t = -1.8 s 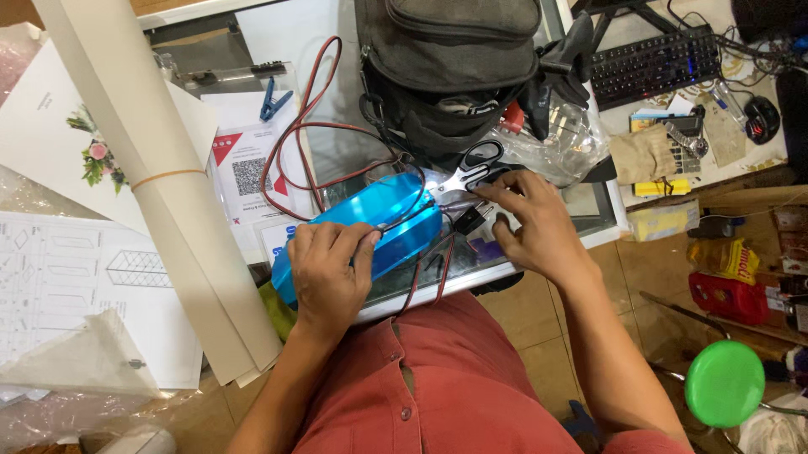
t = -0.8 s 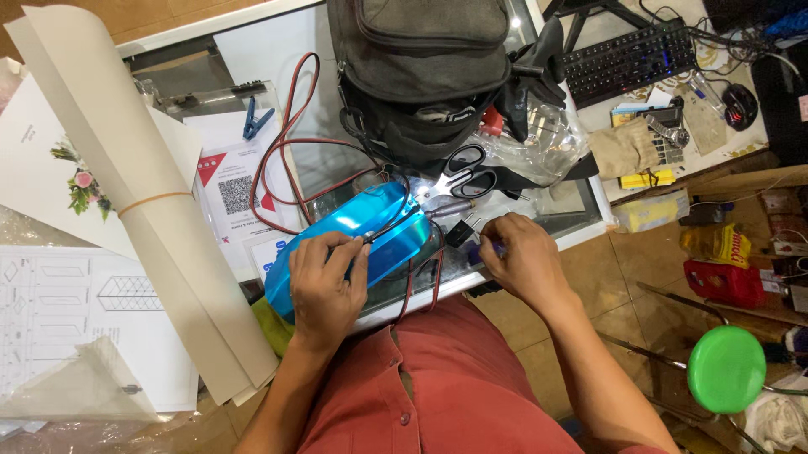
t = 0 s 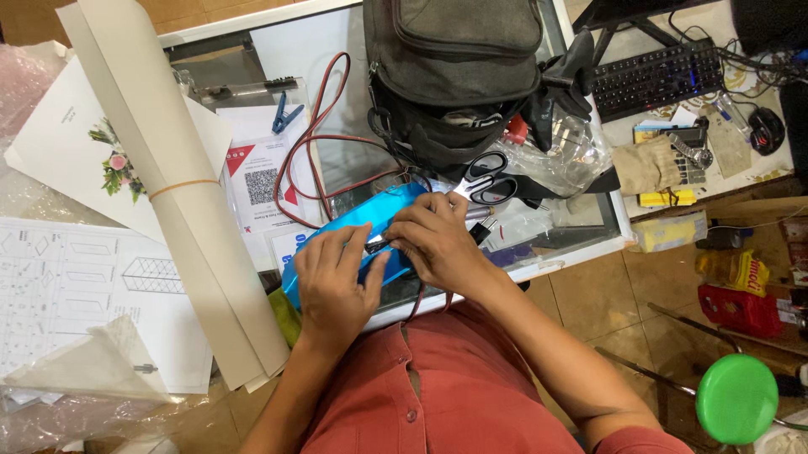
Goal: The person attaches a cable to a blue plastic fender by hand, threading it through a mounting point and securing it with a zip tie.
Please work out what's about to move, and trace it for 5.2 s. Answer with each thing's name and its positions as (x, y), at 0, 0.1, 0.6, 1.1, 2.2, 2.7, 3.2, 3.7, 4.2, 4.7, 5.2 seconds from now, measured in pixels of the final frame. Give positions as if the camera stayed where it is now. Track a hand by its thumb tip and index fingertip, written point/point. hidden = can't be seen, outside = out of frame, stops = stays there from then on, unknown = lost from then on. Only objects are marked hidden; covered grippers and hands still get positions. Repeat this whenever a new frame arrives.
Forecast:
left hand: (381, 256)/(365, 229) (376, 256)/(366, 233) (378, 254)/(376, 239) (377, 252)/(375, 238) (381, 254)/(377, 238) (385, 250)/(380, 235) stops
right hand: (393, 245)/(389, 235) (394, 243)/(389, 235) (401, 245)/(381, 232) (398, 253)/(384, 231) (414, 222)/(414, 214) (462, 249)/(458, 262) (445, 257)/(439, 256) (473, 234)/(478, 218) (611, 172)/(617, 164) (591, 155)/(591, 129) (585, 143)/(589, 144)

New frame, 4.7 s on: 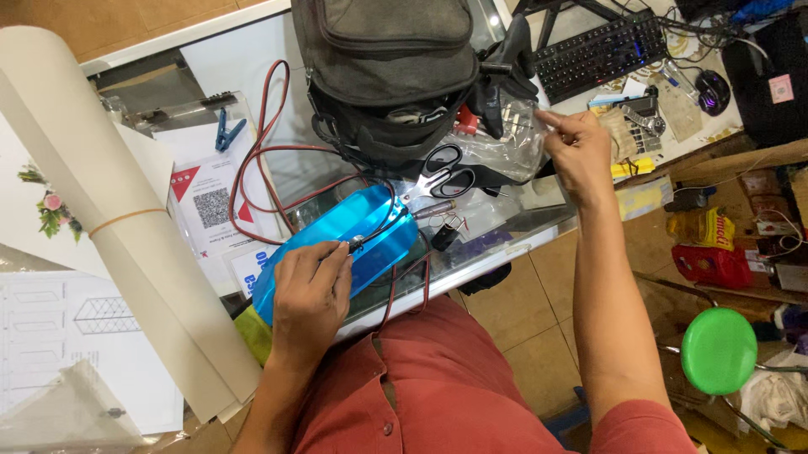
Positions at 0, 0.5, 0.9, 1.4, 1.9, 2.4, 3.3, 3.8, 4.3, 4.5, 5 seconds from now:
shiny blue fender: (337, 252) (332, 252) (333, 249) (342, 252) (332, 251) (319, 242) (323, 246) (318, 250) (320, 253) (320, 254) (338, 264)
thin black zip tie: hidden hidden hidden hidden hidden hidden hidden (548, 149) (547, 150) (575, 144) (586, 141)
clear plastic bag of parts: (508, 137) (505, 138) (504, 139) (507, 142) (489, 142) (496, 145) (499, 147) (514, 146) (518, 143) stops
yellow-green cloth: (254, 333) (254, 333) (254, 333) (254, 333) (297, 348) (288, 339) (285, 343) (279, 345) (278, 348) (277, 349) (283, 353)
left hand: (349, 262)/(345, 246) (347, 259)/(344, 242) (348, 258)/(346, 241) (343, 255)/(341, 233) (306, 245)/(303, 223) (297, 233)/(305, 221) (306, 238)/(312, 227) (298, 242)/(305, 230) (302, 244)/(309, 232) (300, 246)/(308, 234) (318, 251)/(322, 235)
right hand: (545, 140)/(541, 114) (538, 128)/(542, 129) (533, 135)/(536, 127) (536, 134)/(543, 124) (518, 129)/(527, 120) (531, 145)/(521, 128) (530, 136)/(532, 135) (553, 152)/(557, 151) (554, 153)/(543, 146) (602, 149)/(590, 143) (640, 159)/(630, 156)

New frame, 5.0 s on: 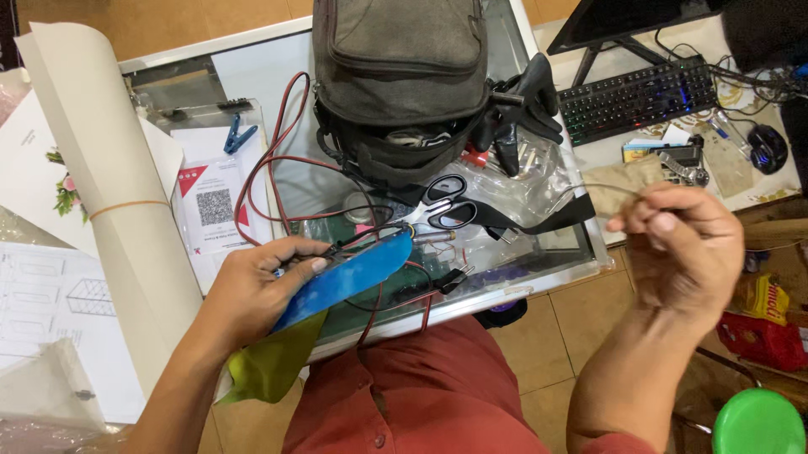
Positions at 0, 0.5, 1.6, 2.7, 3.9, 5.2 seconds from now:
shiny blue fender: (337, 280) (333, 269) (337, 275) (317, 271) (335, 260) (333, 265)
red and black cable: (270, 159) (271, 166) (267, 170) (290, 180) stops
thin black zip tie: (609, 188) hidden hidden (400, 213) (407, 223) hidden
yellow-green cloth: (271, 361) (273, 354) (270, 363) (270, 368) (236, 348) (236, 348)
left hand: (319, 264)/(327, 249) (319, 256)/(328, 246) (320, 257)/(331, 235) (312, 263)/(313, 239) (354, 259)/(349, 251) (349, 268)/(348, 257)
right hand: (667, 214)/(655, 210) (409, 191)/(410, 191) (385, 219)/(392, 226) (401, 217)/(388, 213) (414, 240)/(406, 218) (441, 204)/(415, 188)

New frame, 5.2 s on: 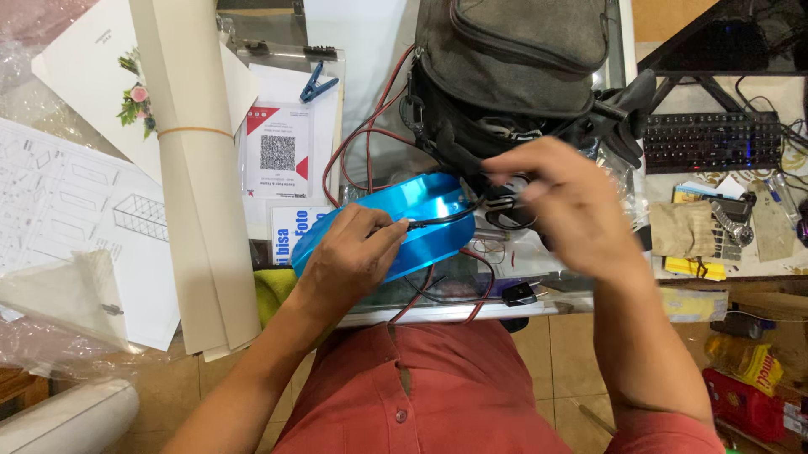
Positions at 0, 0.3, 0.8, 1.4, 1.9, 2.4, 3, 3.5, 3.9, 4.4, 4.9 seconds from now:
shiny blue fender: (386, 230) (407, 245) (408, 248) (401, 227) (402, 228) (402, 229) (397, 226) (396, 227) stops
thin black zip tie: hidden (623, 195) (639, 247) (452, 274) (444, 264) (420, 238) (443, 278) (475, 292) (505, 246) (494, 269) (453, 266)
yellow-green cloth: (274, 294) (300, 320) (315, 324) (283, 289) stops
right hand: (526, 189)/(499, 167) (667, 181)/(592, 192) (671, 262)/(613, 257) (490, 324)/(481, 309) (476, 315)/(470, 300) (441, 292)/(440, 267) (458, 310)/(460, 297) (537, 306)/(523, 293) (582, 270)/(562, 253) (520, 282)/(516, 280) (484, 294)/(484, 297)

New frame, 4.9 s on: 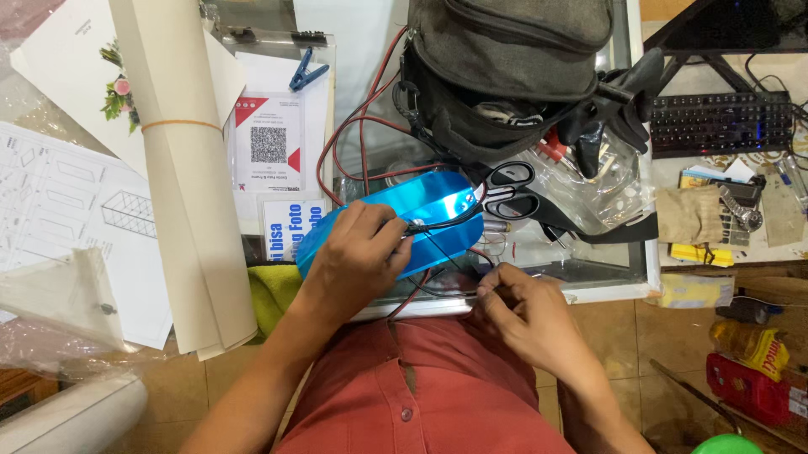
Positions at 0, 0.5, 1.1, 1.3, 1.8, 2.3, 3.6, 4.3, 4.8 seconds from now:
shiny blue fender: (391, 230) (397, 231) (389, 227) (386, 228) (385, 229) (374, 226) (367, 238) stops
thin black zip tie: (454, 261) (521, 223) (486, 196) (489, 203) (505, 204) (493, 187) (496, 230) stops
left hand: (408, 238)/(400, 232) (408, 237)/(401, 223) (416, 243)/(400, 232) (434, 246)/(428, 213) (434, 232)/(429, 230) (422, 229)/(420, 220) (434, 245)/(415, 230) (407, 248)/(396, 228) (386, 253)/(371, 234)
right hand: (486, 290)/(486, 292) (561, 244)/(550, 238) (467, 227)/(479, 200) (461, 226)/(470, 203) (477, 226)/(480, 218) (472, 227)/(479, 213) (461, 243)/(465, 231) (458, 259)/(464, 231) (457, 257)/(464, 225)

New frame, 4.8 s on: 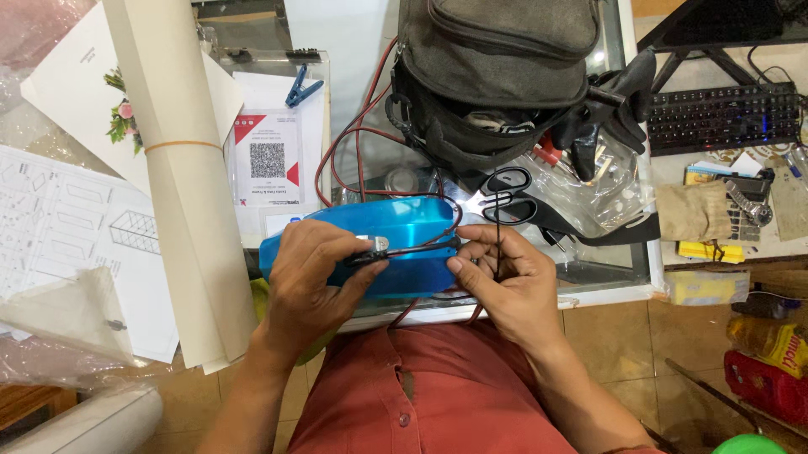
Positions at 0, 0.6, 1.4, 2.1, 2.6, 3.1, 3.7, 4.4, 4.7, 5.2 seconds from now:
shiny blue fender: (360, 247) (354, 253) (343, 255) (364, 250) (356, 243) (348, 198) (359, 204) (358, 211) (353, 209) (361, 212)
red and black cable: (357, 129) (359, 132) (360, 135) (360, 134) (357, 134) (371, 136) (374, 133) (364, 133) stops
thin black zip tie: (497, 231) (500, 215) (489, 202) (490, 227) (484, 247) hidden hidden hidden hidden hidden
left hand: (383, 263)/(366, 245) (392, 262)/(325, 194) (415, 292)/(391, 224) (350, 286)/(357, 284) (384, 276)/(376, 266) (367, 238)/(370, 231) (377, 221)/(374, 225) (362, 224)/(356, 216) (378, 254)/(381, 233) (402, 274)/(414, 255)
right hand: (456, 264)/(462, 231) (459, 245)/(459, 234) (450, 231)/(453, 224) (456, 252)/(466, 247) (455, 274)/(460, 269) (447, 287)/(450, 282) (452, 258)/(451, 247) (437, 257)/(440, 276) (436, 253)/(437, 271) (447, 247)/(443, 263)

